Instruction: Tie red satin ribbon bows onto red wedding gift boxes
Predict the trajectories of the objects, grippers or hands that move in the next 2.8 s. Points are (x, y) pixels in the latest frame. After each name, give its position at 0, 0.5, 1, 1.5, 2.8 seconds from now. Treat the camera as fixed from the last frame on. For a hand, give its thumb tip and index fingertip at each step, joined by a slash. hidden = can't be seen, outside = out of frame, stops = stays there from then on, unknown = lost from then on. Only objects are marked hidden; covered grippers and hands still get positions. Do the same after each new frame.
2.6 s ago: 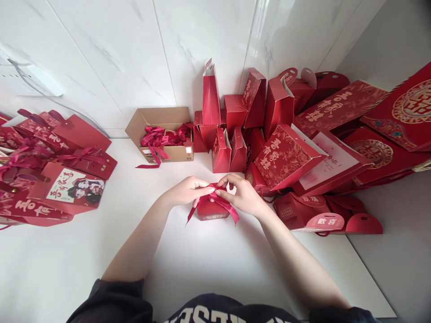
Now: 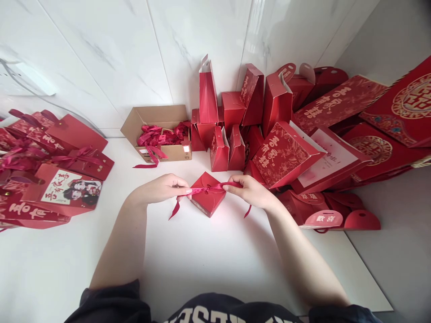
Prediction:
small red gift box: (208, 195) (206, 197) (210, 205) (211, 200) (205, 207)
red satin ribbon: (207, 189) (207, 192) (209, 199) (210, 196) (211, 196)
left hand: (194, 191)/(189, 202) (199, 198)/(199, 204) (205, 200)/(208, 205) (204, 195)/(205, 203) (208, 191)/(208, 197)
right hand: (224, 185)/(231, 193) (221, 192)/(226, 199) (222, 188)/(224, 195) (227, 188)/(229, 198) (224, 198)/(223, 206)

